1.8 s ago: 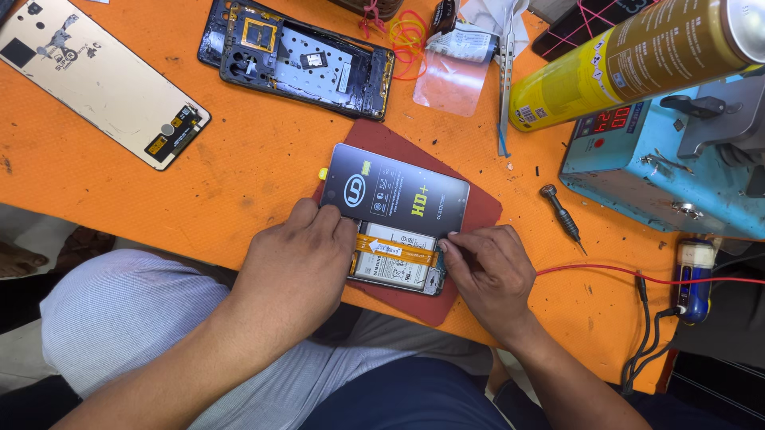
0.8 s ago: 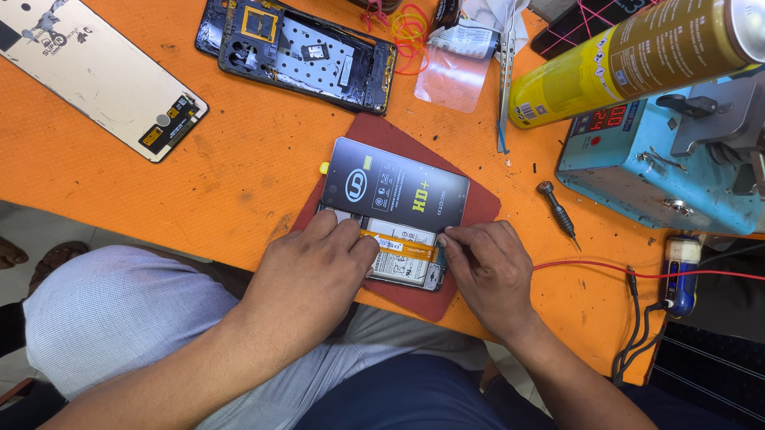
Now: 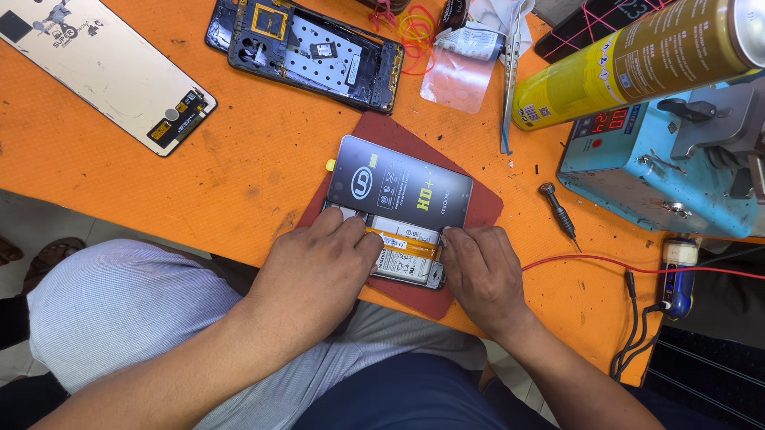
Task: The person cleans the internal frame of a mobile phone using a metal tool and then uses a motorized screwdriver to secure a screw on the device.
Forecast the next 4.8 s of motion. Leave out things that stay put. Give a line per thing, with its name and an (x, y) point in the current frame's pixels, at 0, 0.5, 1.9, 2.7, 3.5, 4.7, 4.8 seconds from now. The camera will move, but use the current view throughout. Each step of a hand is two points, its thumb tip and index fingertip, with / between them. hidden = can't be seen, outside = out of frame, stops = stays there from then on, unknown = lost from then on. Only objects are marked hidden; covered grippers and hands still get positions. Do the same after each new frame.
replacement phone screen: (400, 185) (400, 185) (403, 173) (312, 46) (336, 69) stops
opened phone body: (382, 248) (382, 249) (379, 240) (380, 240) (383, 259) (392, 268) (386, 266)
left hand: (355, 265)/(355, 256) (353, 265)/(353, 256) (376, 286)/(367, 267) (342, 215)/(316, 211) (350, 201)/(328, 195) (365, 225)/(422, 265) (361, 228)/(409, 265)
right hand: (448, 242)/(448, 228) (448, 239)/(451, 231) (431, 217)/(460, 150) (369, 97)/(368, 70) (406, 289)/(415, 245) (493, 135)/(504, 128) (504, 142)/(512, 138)

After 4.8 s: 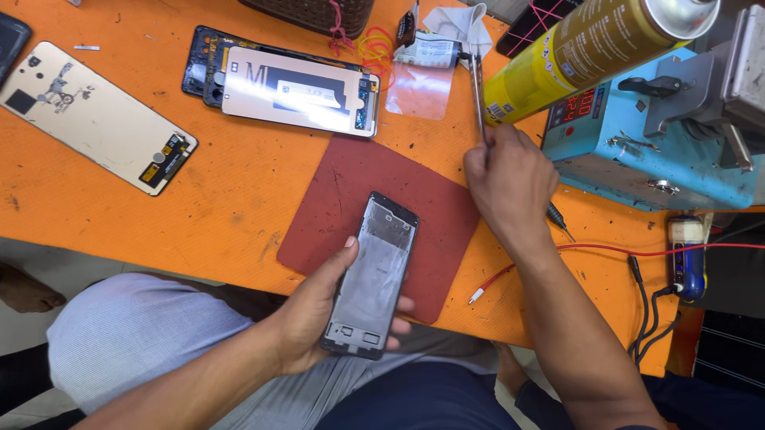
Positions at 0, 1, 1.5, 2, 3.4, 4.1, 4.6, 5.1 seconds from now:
metal tweezers: (479, 100) (498, 274) (487, 277) (489, 273) (466, 268) (462, 266) (460, 262) (455, 256)
left hand: (348, 241)/(400, 273) (375, 277)/(370, 236) (370, 286)/(373, 224) (370, 285)/(375, 221) (372, 283)/(377, 219) (371, 285)/(376, 221) (367, 287)/(375, 223) (372, 283)/(379, 218)
right hand: (485, 147)/(492, 142) (461, 256)/(459, 238) (454, 272)/(446, 251) (454, 262)/(439, 244) (435, 252)/(441, 246) (430, 248)/(436, 244) (429, 245)/(438, 243) (423, 238)/(426, 231)

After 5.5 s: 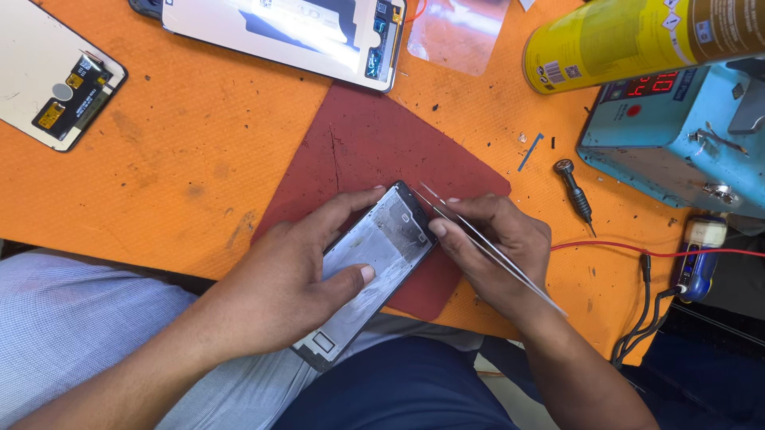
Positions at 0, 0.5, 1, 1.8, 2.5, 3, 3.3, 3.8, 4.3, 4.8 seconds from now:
opened phone body: (363, 274) (363, 272) (364, 273) (363, 271) (364, 272) (364, 271) (363, 270) (365, 272) (365, 272) (380, 245)
metal tweezers: (491, 251) (487, 272) (482, 264) (475, 256) (465, 251) (463, 251) (469, 249) (463, 250) (472, 249) (504, 234)
left hand: (371, 273)/(380, 190) (371, 274)/(379, 188) (371, 272)/(378, 191) (371, 270)/(378, 187) (375, 269)/(378, 187) (375, 269)/(378, 187) (372, 270)/(373, 188) (374, 269)/(376, 187) (377, 270)/(378, 187) (373, 253)/(368, 172)
right hand: (437, 226)/(450, 208) (438, 232)/(456, 232) (429, 219)/(447, 226) (422, 208)/(441, 216) (410, 209)/(428, 213) (409, 209)/(427, 214) (411, 208)/(430, 213) (406, 211)/(427, 215) (415, 207)/(434, 209) (452, 193)/(468, 185)

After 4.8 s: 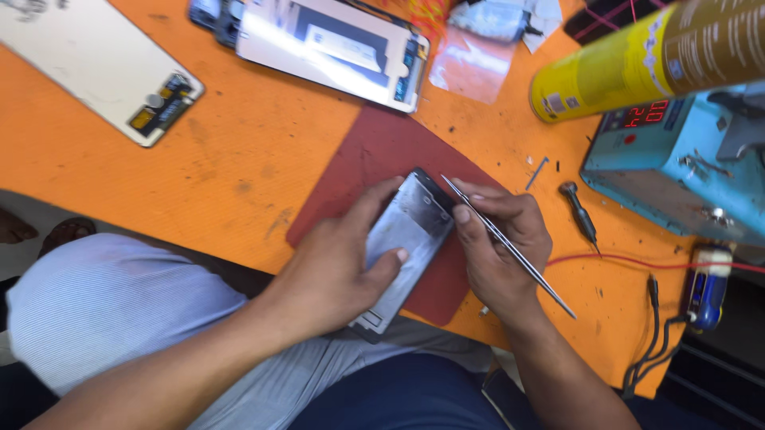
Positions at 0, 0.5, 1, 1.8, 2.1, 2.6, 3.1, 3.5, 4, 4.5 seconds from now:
metal tweezers: (508, 246) (518, 232) (493, 255) (489, 258) (499, 211) (516, 198) (517, 194) stops
left hand: (392, 259)/(389, 190) (391, 244)/(388, 187) (413, 277)/(400, 177) (413, 277)/(400, 181) (412, 277)/(399, 181) (412, 276)/(399, 181) (413, 276)/(394, 181) (416, 277)/(397, 182) stops
right hand: (462, 209)/(476, 202) (461, 198)/(470, 191) (446, 207)/(455, 207) (442, 204)/(454, 207) (443, 180)/(454, 179) (452, 180)/(470, 175) (454, 177)/(469, 174) stops

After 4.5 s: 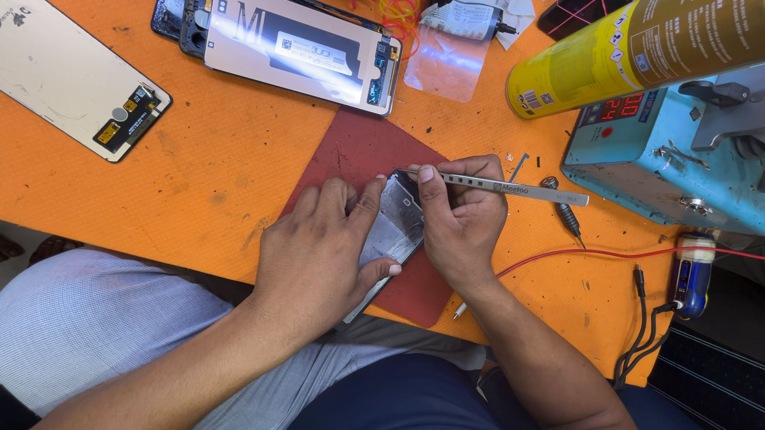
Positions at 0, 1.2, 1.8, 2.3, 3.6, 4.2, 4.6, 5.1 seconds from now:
metal tweezers: (495, 185) (489, 203) (475, 213) (490, 197) (482, 195) (478, 201) (473, 207) (471, 211)
left hand: (397, 276)/(379, 176) (396, 274)/(377, 177) (396, 274)/(377, 177) (396, 279)/(370, 185) (390, 279)/(372, 180) (388, 276)/(373, 178) (384, 274)/(369, 181) (386, 273)/(357, 201)
right hand: (429, 170)/(447, 170) (424, 184)/(441, 179) (409, 191)/(421, 188) (422, 178)/(440, 175) (414, 183)/(431, 179) (401, 189)/(410, 183) (394, 193)/(408, 189) (394, 198)/(403, 191)

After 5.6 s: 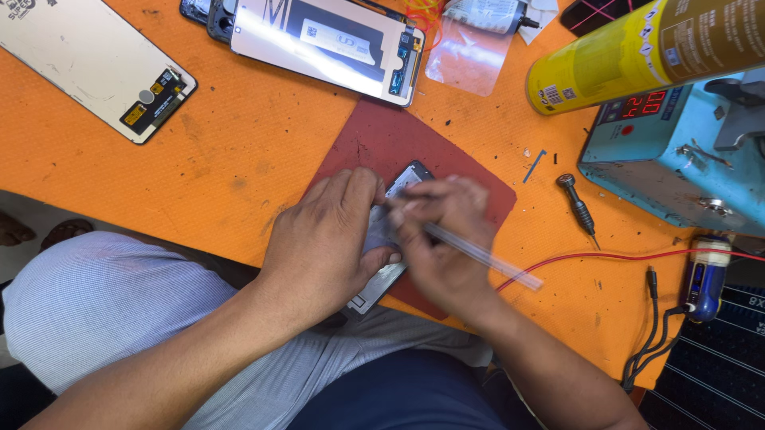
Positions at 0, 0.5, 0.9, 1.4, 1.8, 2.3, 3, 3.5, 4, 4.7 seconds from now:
metal tweezers: (466, 246) (481, 218) (460, 247) (481, 249) (468, 248) (462, 256) (454, 257) (454, 254) (455, 256) (468, 250)
left hand: (392, 259)/(373, 198) (391, 259)/(370, 201) (382, 258)/(367, 197) (386, 241)/(379, 208) (371, 227)/(363, 221) (367, 255)/(348, 226) stops
right hand: (394, 217)/(410, 216) (404, 197)/(413, 191) (393, 214)/(401, 219) (411, 243)/(417, 226) (403, 233)/(409, 219) (392, 231)/(403, 220) (384, 232)/(395, 224) (384, 228)/(398, 222) (386, 229)/(398, 222) (400, 209)/(418, 207)

